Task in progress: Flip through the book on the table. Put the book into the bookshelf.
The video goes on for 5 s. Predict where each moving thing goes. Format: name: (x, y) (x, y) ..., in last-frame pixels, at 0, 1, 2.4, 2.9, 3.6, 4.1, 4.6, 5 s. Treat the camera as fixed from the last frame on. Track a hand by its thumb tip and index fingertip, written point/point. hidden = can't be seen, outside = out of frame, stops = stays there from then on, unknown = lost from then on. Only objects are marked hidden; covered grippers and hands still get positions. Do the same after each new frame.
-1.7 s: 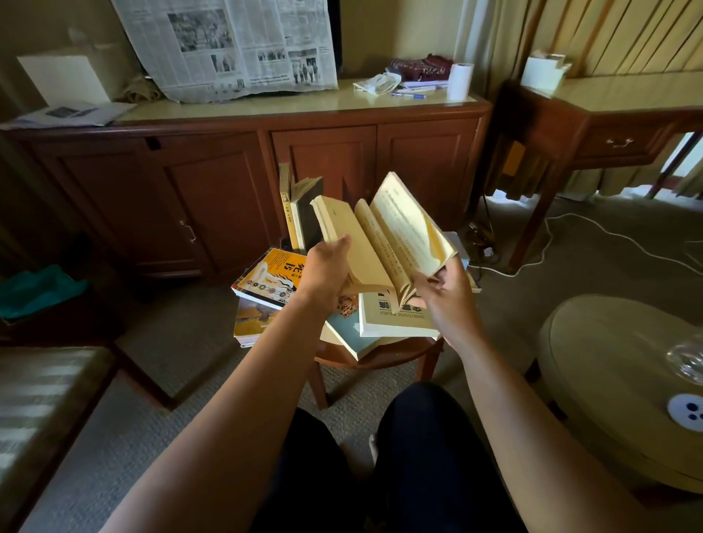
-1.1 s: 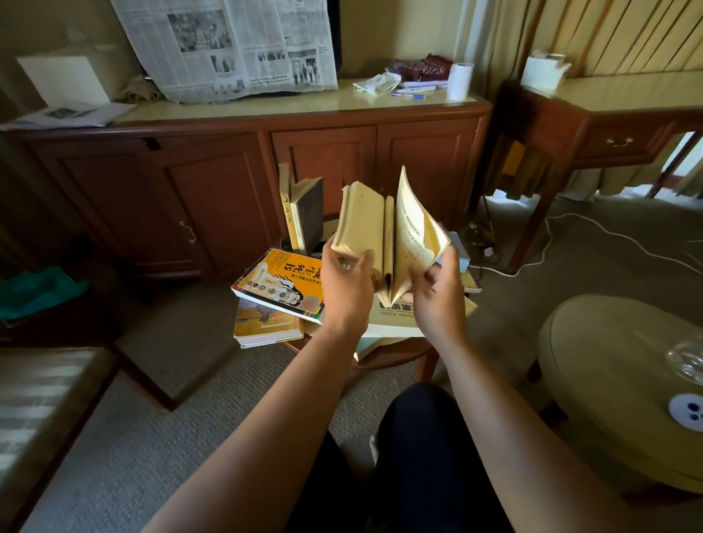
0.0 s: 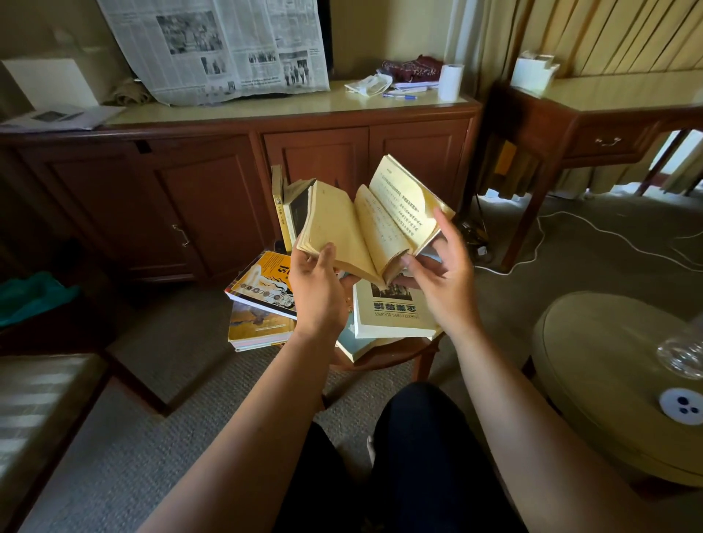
blue illustrated paperback: (371, 225) (377, 231) (367, 247) (343, 220) (328, 204) (301, 213) (298, 210) (294, 210)
left hand: (333, 249)/(327, 232) (354, 260)/(344, 233) (379, 307)/(382, 262) (302, 202)/(310, 193) (287, 195)/(273, 182) (288, 182)/(276, 188) (275, 177)/(288, 189) (296, 194)/(281, 194)
right hand: (404, 262)/(433, 212) (409, 252)/(419, 236) (387, 223)/(384, 228) (362, 182)/(365, 186) (334, 163)/(339, 174) (296, 178)/(293, 189) (299, 182)/(296, 205) (293, 185)/(287, 208)

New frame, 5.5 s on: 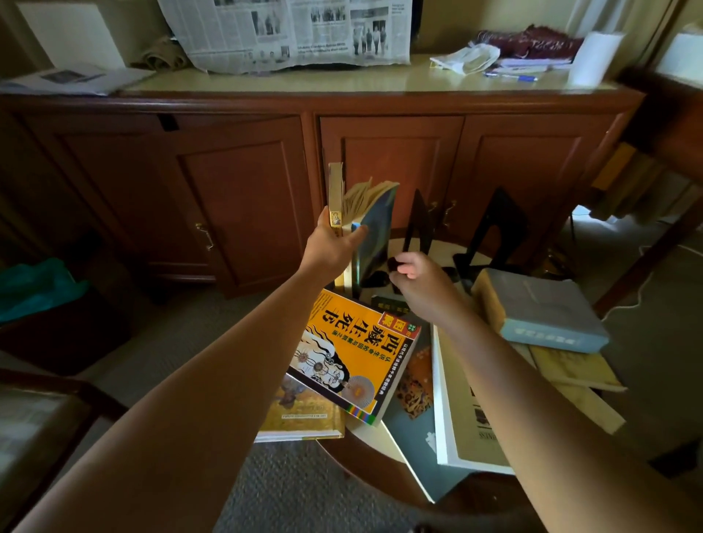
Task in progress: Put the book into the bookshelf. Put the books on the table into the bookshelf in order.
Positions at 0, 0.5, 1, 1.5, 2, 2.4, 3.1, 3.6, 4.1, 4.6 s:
blue illustrated paperback: (377, 225) (381, 231) (382, 223) (381, 225) (379, 226) (379, 227) (355, 207) (358, 225) (360, 210) (361, 213)
thick lavender-blue book: (540, 310) (540, 310) (540, 310) (550, 301) (531, 252) (510, 227) (379, 202) (373, 240) stops
left hand: (362, 226)/(335, 215) (365, 230)/(319, 204) (363, 230)/(330, 218) (364, 228)/(331, 216) (360, 226)/(334, 218) (362, 226)/(336, 218) (363, 224)/(333, 220) (360, 239)/(332, 213) (362, 232)/(331, 194) (357, 237)/(332, 197)
right hand: (391, 271)/(393, 256) (462, 350)/(494, 328) (509, 343)/(485, 281) (506, 343)/(482, 312) (542, 291)/(535, 253) (548, 234)/(587, 159) (372, 214)/(393, 171) (376, 212)/(385, 207) (392, 231)/(390, 230) (424, 314)/(453, 289)

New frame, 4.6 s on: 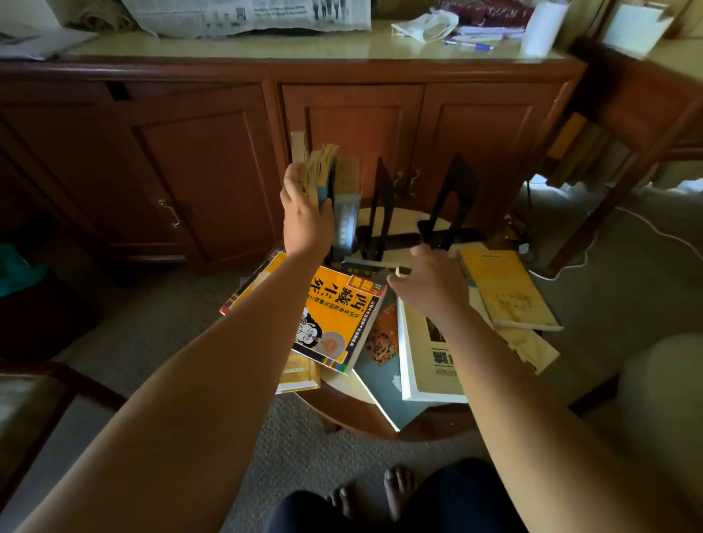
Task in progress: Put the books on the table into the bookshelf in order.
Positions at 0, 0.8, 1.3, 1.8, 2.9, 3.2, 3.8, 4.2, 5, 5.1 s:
white business textbook with blue stripe: (431, 354) (446, 339) (445, 326) (435, 213) (367, 150) (356, 167) (353, 183) (355, 184) (372, 188) (372, 188)
left hand: (323, 205)/(297, 165) (323, 210)/(298, 166) (325, 208)/(297, 167) (325, 208)/(299, 166) (327, 204)/(296, 166) (329, 201)/(295, 168) (327, 219)/(279, 166) (328, 216)/(296, 184) (316, 219)/(291, 190) (316, 219)/(291, 190)
right hand: (388, 274)/(414, 250) (423, 306)/(502, 306) (441, 295)/(461, 288) (430, 191)/(449, 175) (366, 175)/(389, 168) (346, 180)/(365, 180) (357, 181)/(367, 178) (357, 183)/(369, 185) (374, 291)/(399, 286) (355, 296)/(386, 289)

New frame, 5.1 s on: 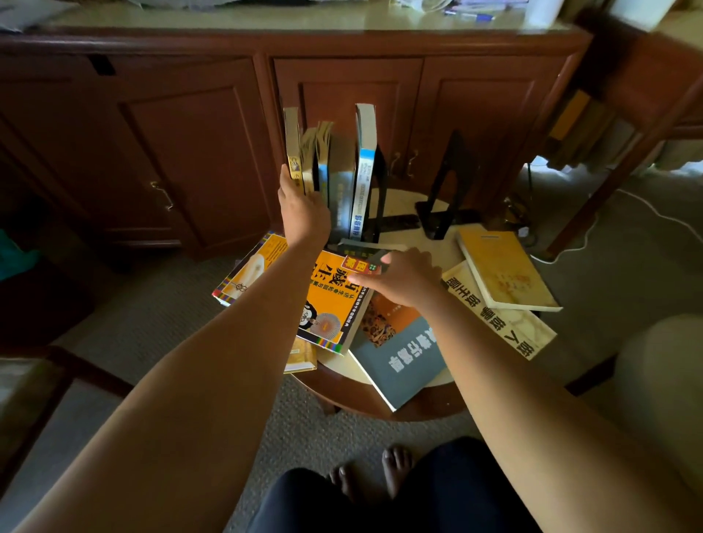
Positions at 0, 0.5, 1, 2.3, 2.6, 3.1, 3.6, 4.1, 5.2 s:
white business textbook with blue stripe: (365, 167) (365, 167) (365, 167) (366, 186) (363, 179) (350, 183) (350, 185) (348, 187) (358, 169)
orange book with black spine: (330, 297) (319, 297) (327, 273) (492, 144) (464, 100) (407, 49) (368, 109) (361, 150) (383, 163)
left hand: (310, 198)/(283, 168) (310, 196)/(285, 169) (301, 205)/(295, 166) (369, 129)/(385, 102) (374, 141)/(372, 129) (364, 151)/(364, 121) (350, 152)/(348, 127) (348, 145)/(341, 119) (318, 200)/(334, 155)
right hand: (350, 276)/(382, 270) (331, 289)/(370, 281) (349, 249)/(365, 224) (485, 160)/(500, 121) (468, 135)/(499, 77) (424, 89)/(460, 21) (369, 101)/(389, 62) (350, 130)/(363, 115) (398, 193)/(393, 182)

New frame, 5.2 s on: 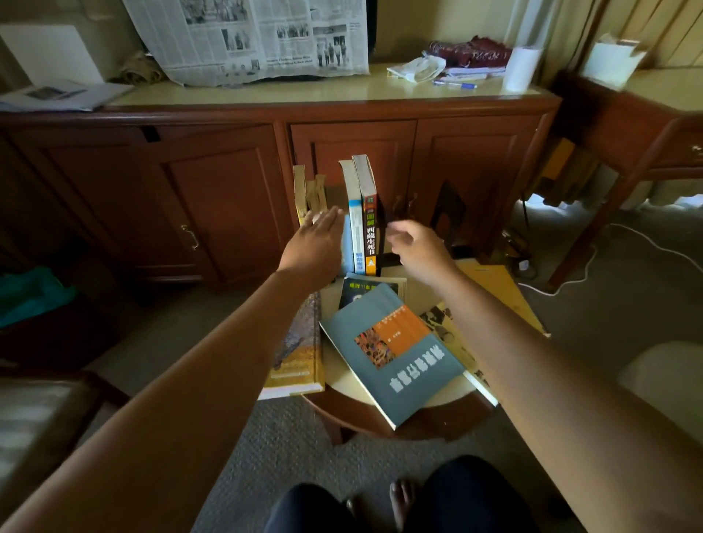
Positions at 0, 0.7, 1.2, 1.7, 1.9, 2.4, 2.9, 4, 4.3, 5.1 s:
teal book with orange panel: (391, 352) (388, 351) (389, 362) (429, 340) (430, 311) (442, 296) (443, 200) (392, 214) stops
hardcover with purple and gold painting: (299, 352) (299, 352) (299, 352) (299, 352) (299, 352) (299, 352) (299, 352) (299, 352) (299, 352) (277, 348)
left hand: (326, 242)/(339, 206) (343, 355)/(343, 351) (356, 367)/(360, 359) (383, 337)/(358, 277) (402, 324)/(382, 285) (388, 327)/(391, 297) (339, 193)/(324, 175) (325, 210)/(313, 191) (312, 223)/(293, 201) (259, 342)/(263, 354)
right hand: (393, 236)/(390, 227) (391, 365)/(418, 346) (409, 351)/(428, 333) (447, 334)/(441, 301) (460, 317)/(452, 269) (480, 247)/(471, 261) (440, 209)/(445, 208) (407, 186)/(403, 194) (382, 216)/(399, 209) (303, 336)/(307, 331)

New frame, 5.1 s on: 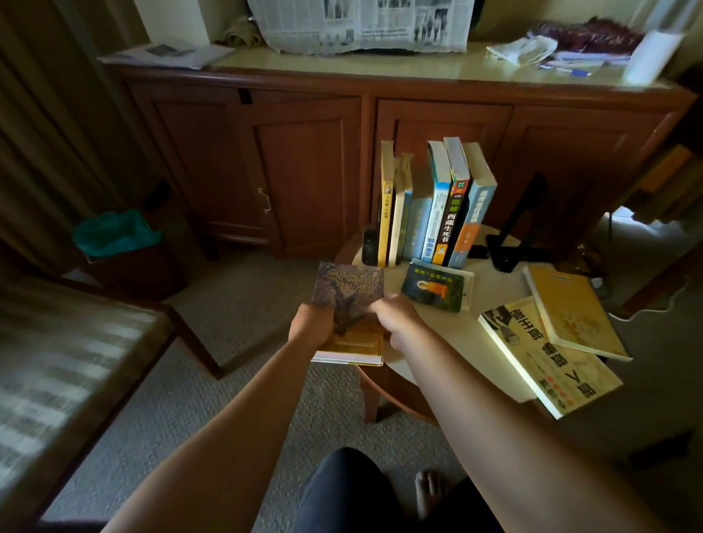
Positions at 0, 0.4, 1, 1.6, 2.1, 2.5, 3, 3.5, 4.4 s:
hardcover with purple and gold painting: (348, 312) (375, 303) (564, 276) (552, 200) (512, 202) (505, 201) (527, 195) stops
thin yellow paperback: (573, 311) (573, 311) (573, 311) (573, 311) (573, 311) (573, 311) (573, 311) (564, 311) (563, 270)
left hand: (326, 305)/(327, 317) (355, 279)/(345, 290) (477, 205)/(474, 236) (481, 194)/(485, 172) (478, 189)/(477, 162) (471, 192)/(474, 165) (484, 203)/(479, 162) (555, 314)/(544, 305) (586, 232)/(581, 225)
right hand: (368, 307)/(371, 303) (401, 340)/(387, 289) (510, 292)/(535, 265) (533, 192)/(551, 194) (503, 187)/(492, 198) (463, 244)/(497, 191) (484, 241)/(508, 205) (608, 322)/(613, 327) (634, 258)/(631, 245)

